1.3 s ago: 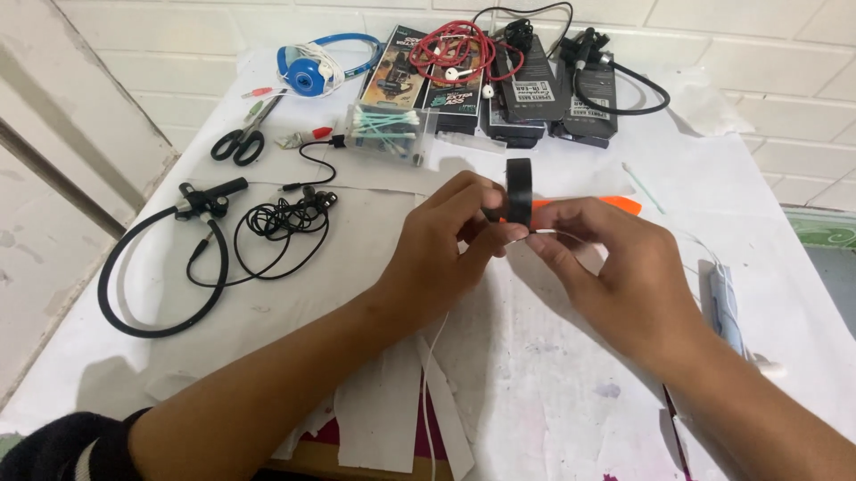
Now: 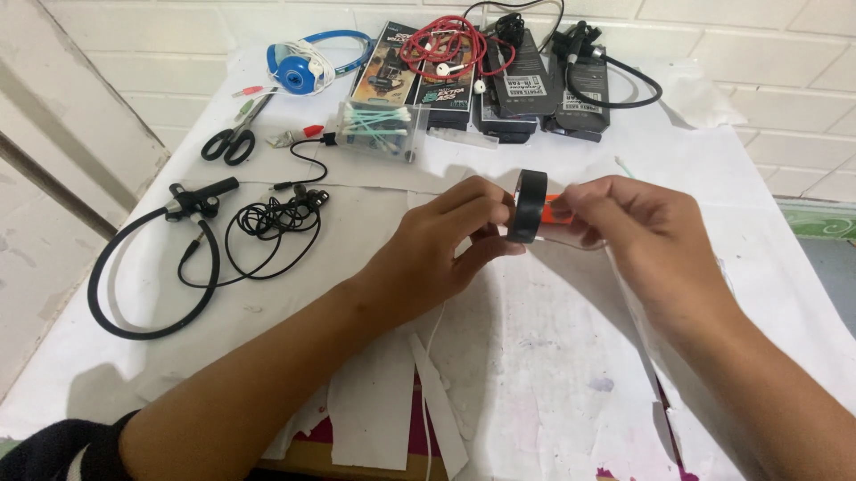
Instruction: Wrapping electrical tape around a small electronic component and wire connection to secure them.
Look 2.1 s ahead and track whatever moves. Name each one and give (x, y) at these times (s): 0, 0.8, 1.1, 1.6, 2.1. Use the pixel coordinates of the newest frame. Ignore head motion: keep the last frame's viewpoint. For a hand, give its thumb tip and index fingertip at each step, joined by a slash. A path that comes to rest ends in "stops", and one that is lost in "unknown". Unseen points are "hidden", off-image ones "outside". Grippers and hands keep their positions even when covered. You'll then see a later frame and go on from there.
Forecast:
black electrical tape roll: (528, 206) (542, 194) (536, 193) (524, 195) (523, 208)
thin white wire: (508, 238) (507, 223) (499, 212) (489, 202) (479, 181)
left hand: (521, 240)/(508, 230) (507, 228)/(493, 248) (494, 218)/(468, 255) (485, 203)/(478, 248) (477, 182)/(465, 230)
right hand: (576, 190)/(555, 208) (568, 196)/(558, 214) (564, 203)/(550, 209) (548, 217)/(534, 217) (548, 217)/(535, 230)

